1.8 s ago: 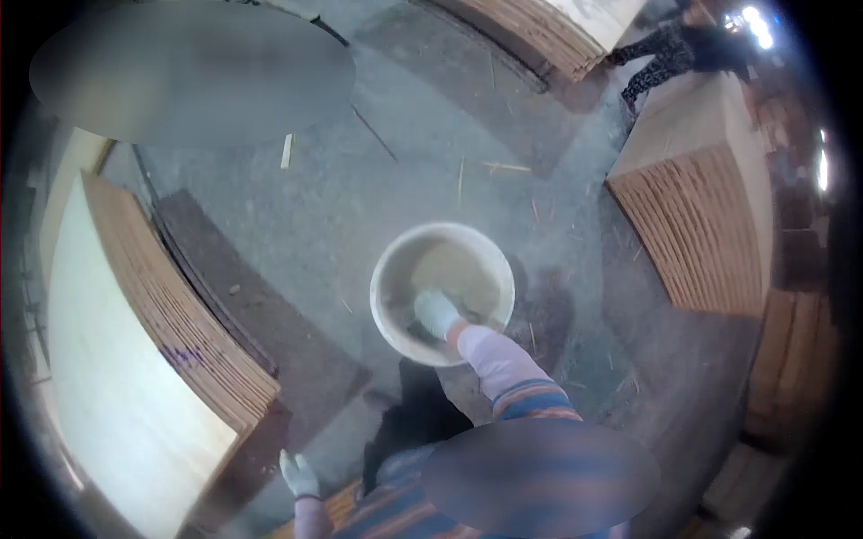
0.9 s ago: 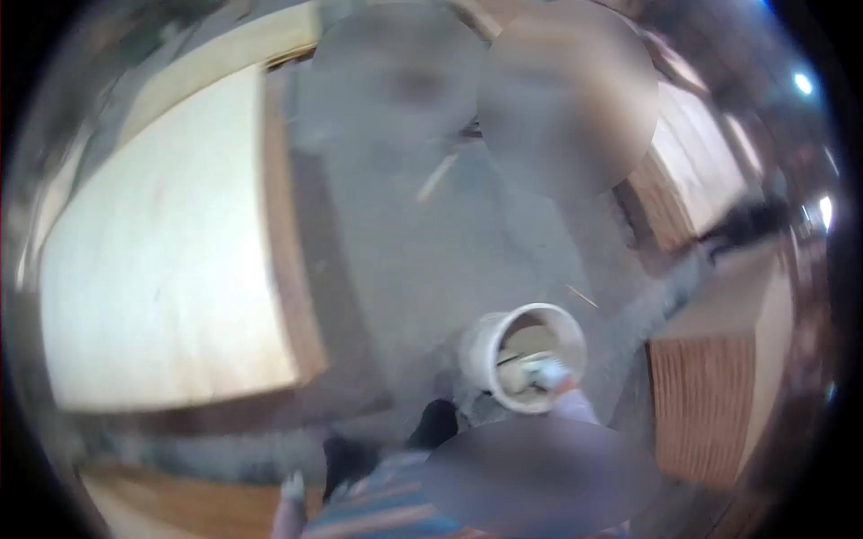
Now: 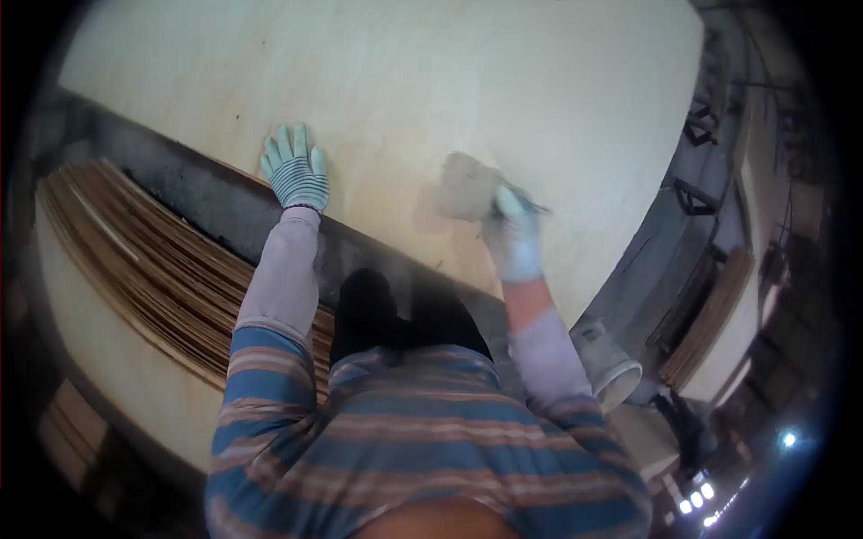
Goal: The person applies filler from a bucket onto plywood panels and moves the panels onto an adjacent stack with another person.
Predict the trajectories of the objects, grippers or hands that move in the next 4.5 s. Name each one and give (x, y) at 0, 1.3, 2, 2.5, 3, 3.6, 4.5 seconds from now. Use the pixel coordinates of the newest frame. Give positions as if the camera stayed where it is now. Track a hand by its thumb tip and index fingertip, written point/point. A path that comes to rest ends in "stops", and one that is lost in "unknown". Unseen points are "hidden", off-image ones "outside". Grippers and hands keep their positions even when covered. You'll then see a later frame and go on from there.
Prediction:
putty scraper: (488, 193) outside (255, 122) (107, 118) outside (92, 93) (62, 91)
left hand: (316, 151)/(300, 125) (221, 41)/(210, 27) (122, 81)/(117, 68) (117, 78)/(121, 59) (103, 29)/(100, 25) (100, 35)/(97, 30) unknown
right hand: (494, 186)/(493, 173) outside (255, 119)/(272, 113) (106, 118)/(113, 110) unknown

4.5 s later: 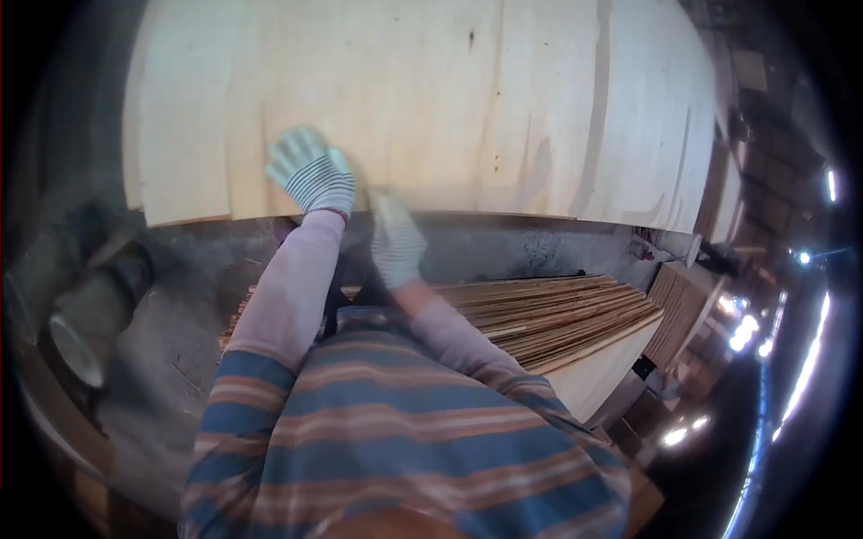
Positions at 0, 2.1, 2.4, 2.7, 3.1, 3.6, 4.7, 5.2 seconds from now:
putty scraper: (378, 205) (191, 301) (221, 485) (247, 501) (282, 502) (92, 425) hidden hidden
plywood panel with a long crack: (600, 371) (600, 371) (600, 371) (600, 371) (600, 371) (600, 371) (416, 462) (441, 454)
left hand: (328, 152)/(304, 127) (146, 130)/(147, 127) (266, 394)/(285, 387) (341, 448)/(357, 454) (368, 454)/(379, 459) (354, 438)/(365, 441) (249, 438)/(248, 423) (281, 405)/(280, 392)
right hand: (380, 225)/(383, 199) (191, 309)/(192, 297) (223, 490)/(225, 485) (246, 509)/(251, 506) (276, 508)/(283, 506) (89, 431)/(89, 425) (253, 452)/(256, 441) (277, 502)/(284, 499)

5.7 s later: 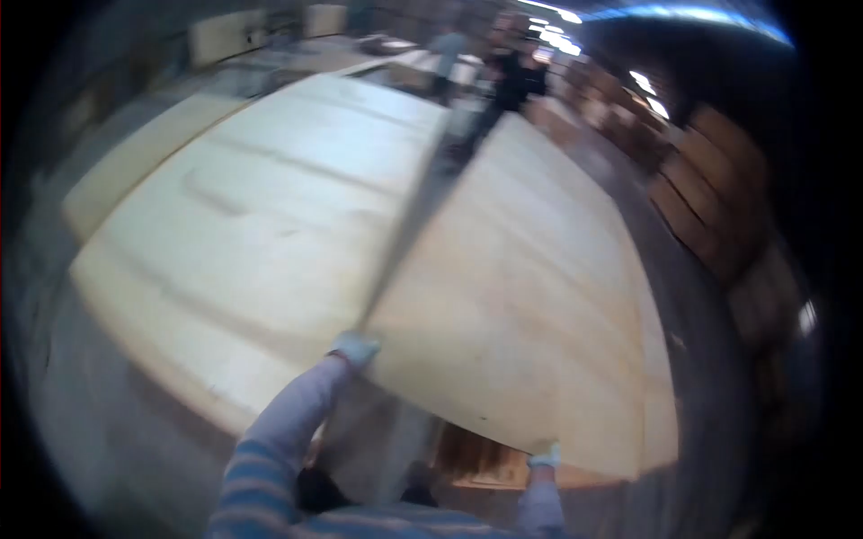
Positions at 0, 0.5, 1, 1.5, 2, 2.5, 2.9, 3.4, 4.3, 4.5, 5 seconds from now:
plywood panel with a long crack: (519, 283) (429, 257) (255, 248) (164, 178) (116, 160) (113, 132) (104, 135) (104, 135) hidden hidden hidden
left hand: (374, 344)/(363, 343) (197, 381)/(199, 378) (43, 291)/(51, 304) (48, 204)/(51, 216) (48, 188)/(49, 197) (39, 181)/(39, 183) (22, 210)/(24, 214) (33, 192)/(36, 196) unknown
right hand: (531, 443)/(532, 442) (317, 363)/(311, 363) (138, 376)/(145, 377) (86, 292)/(92, 295) (51, 238)/(55, 243) (56, 178)/(58, 180) (34, 165)/(33, 169) unknown

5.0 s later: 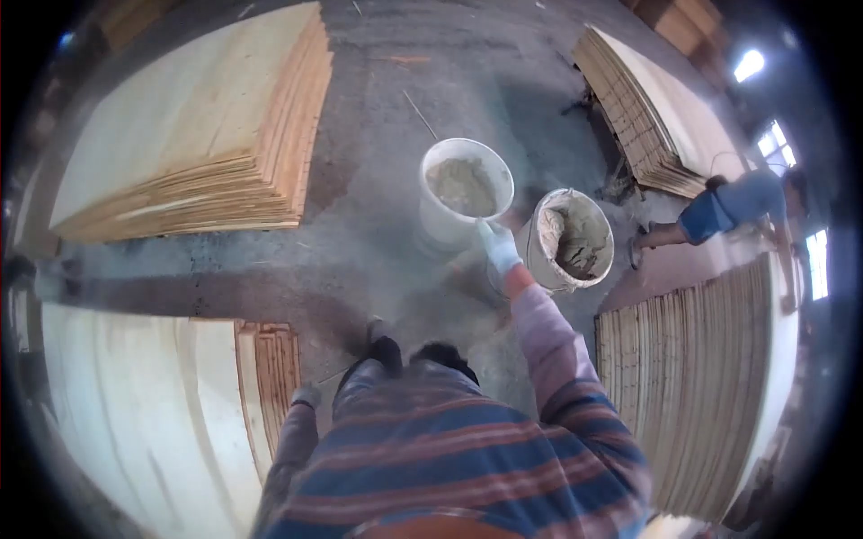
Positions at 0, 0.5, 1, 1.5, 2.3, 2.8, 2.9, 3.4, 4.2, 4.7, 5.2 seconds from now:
putty scraper: hidden (466, 190) (448, 206) (430, 109) (180, 137) (183, 131) (201, 121) (186, 126) (155, 147) (147, 147) (130, 168)
left hand: (317, 389)/(313, 386) (334, 303)/(330, 310) (318, 260)/(315, 272) (216, 255)/(214, 260) (146, 175)/(147, 171) (140, 147)/(138, 142) (141, 147)/(138, 141) (142, 137)/(139, 133) (143, 134)/(138, 132) (112, 170)/(109, 166) (108, 174)/(106, 167)
right hand: (478, 223)/(476, 224) (462, 192)/(466, 194) (436, 197)/(431, 199) (423, 113)/(422, 109) (181, 134)/(180, 134) (183, 127)/(187, 126) (200, 118)/(206, 115) (186, 121)/(192, 123) (157, 147)/(156, 143) (147, 144)/(152, 143) (130, 165)/(134, 163)

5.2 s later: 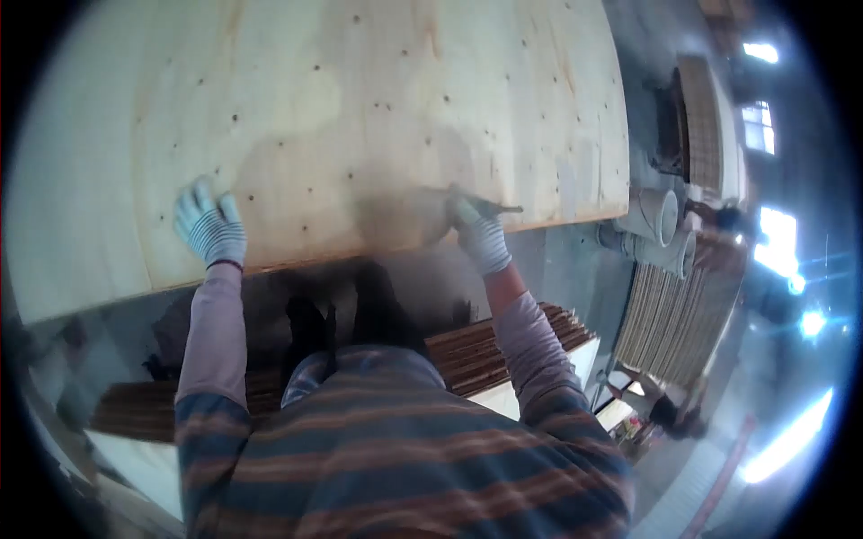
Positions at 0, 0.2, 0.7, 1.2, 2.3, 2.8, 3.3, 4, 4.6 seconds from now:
putty scraper: (450, 205) (416, 138) (383, 122) (349, 104) (168, 203) outside outside (107, 288) (82, 280)
left hand: (235, 194)/(211, 175) (218, 198)/(192, 186) (168, 165)/(148, 154) (168, 161)/(148, 151) (90, 146)/(79, 138) (92, 133)/(81, 124) (58, 201)/(48, 199) (59, 216)/(51, 206) (40, 271)/(33, 270)
right hand: (452, 201)/(450, 189) (428, 136)/(424, 127) (406, 117)/(397, 104) (359, 107)/(356, 98) (172, 183)/(176, 169) outside outside (109, 289)/(105, 275) (81, 283)/(81, 273)

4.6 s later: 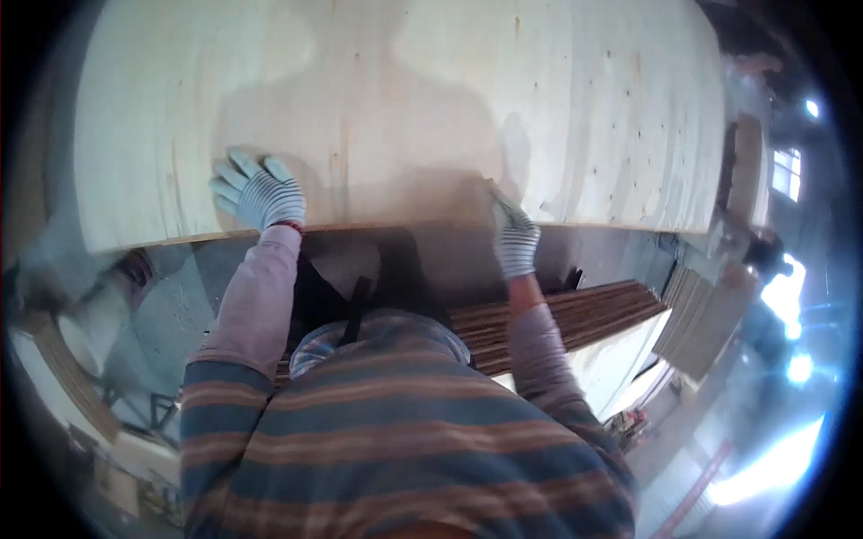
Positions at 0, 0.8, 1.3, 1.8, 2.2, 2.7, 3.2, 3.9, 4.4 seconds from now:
putty scraper: (494, 199) (289, 199) (112, 80) outside (120, 255) (99, 214) (87, 381) hidden hidden
plywood panel with many small knots: (438, 88) (438, 88) (438, 88) (438, 88) (438, 88) (438, 88) (438, 88) (167, 194) (308, 208)
left hand: (268, 156)/(233, 150) (129, 181)/(110, 173) (79, 157)/(68, 159) (80, 156)/(68, 158) (77, 161)/(69, 157) (93, 169)/(94, 160) (89, 132)/(98, 136) (108, 294)/(120, 306) (61, 83)/(75, 64)
right hand: (491, 204)/(491, 190) (286, 196)/(290, 176) (110, 79)/(113, 79) outside (123, 250)/(120, 236) (89, 226)/(99, 213) (90, 388)/(96, 380) (134, 331)/(136, 326) (203, 358)/(203, 355)

